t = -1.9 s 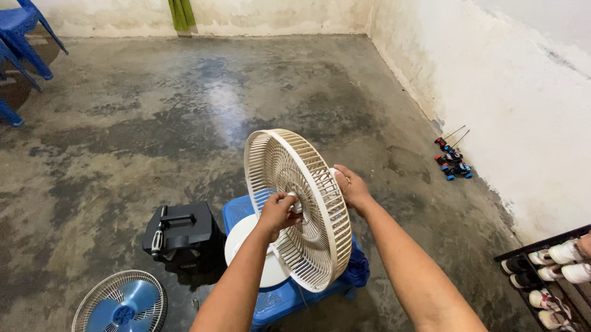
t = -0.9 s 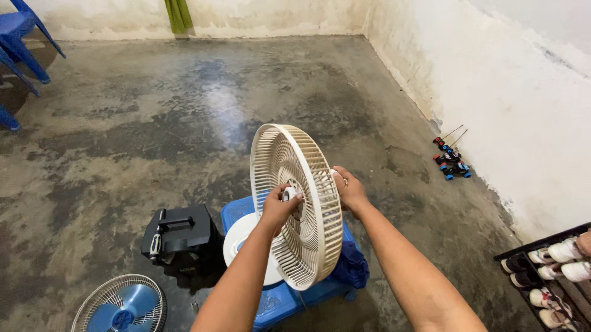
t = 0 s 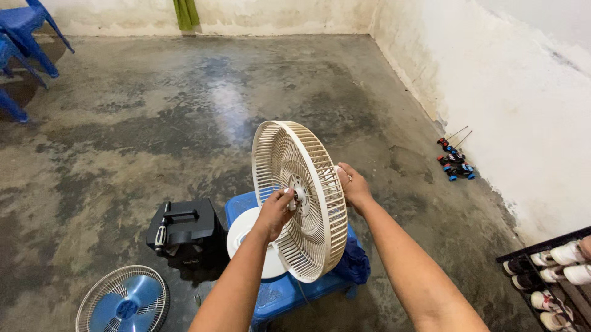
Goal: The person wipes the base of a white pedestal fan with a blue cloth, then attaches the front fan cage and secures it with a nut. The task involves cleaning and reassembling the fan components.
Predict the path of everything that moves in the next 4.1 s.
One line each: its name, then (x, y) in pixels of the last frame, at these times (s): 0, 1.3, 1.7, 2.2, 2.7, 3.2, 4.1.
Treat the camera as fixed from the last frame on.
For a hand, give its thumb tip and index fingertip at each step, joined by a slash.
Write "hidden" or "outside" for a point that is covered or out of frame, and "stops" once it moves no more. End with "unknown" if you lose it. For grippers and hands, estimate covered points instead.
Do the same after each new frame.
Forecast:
left hand: (291, 190)/(295, 194) (291, 194)/(292, 199) (301, 202)/(293, 185) (302, 202)/(298, 186) (300, 195)/(300, 193) (302, 196)/(294, 189) (307, 208)/(302, 187)

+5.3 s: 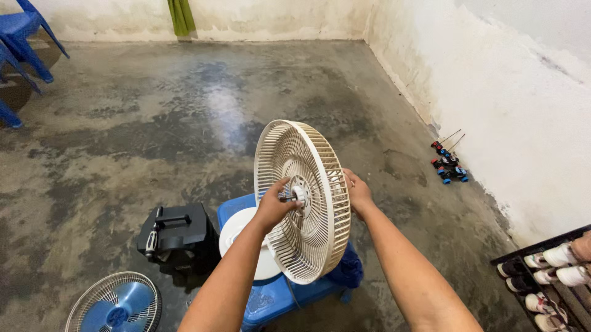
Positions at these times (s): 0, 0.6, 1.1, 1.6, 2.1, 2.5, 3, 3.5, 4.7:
left hand: (299, 203)/(288, 179) (299, 200)/(293, 187) (300, 201)/(288, 179) (300, 206)/(292, 182) (301, 203)/(287, 187) (300, 198)/(288, 189) (299, 194)/(290, 189) (300, 200)/(289, 182) (299, 198)/(293, 193)

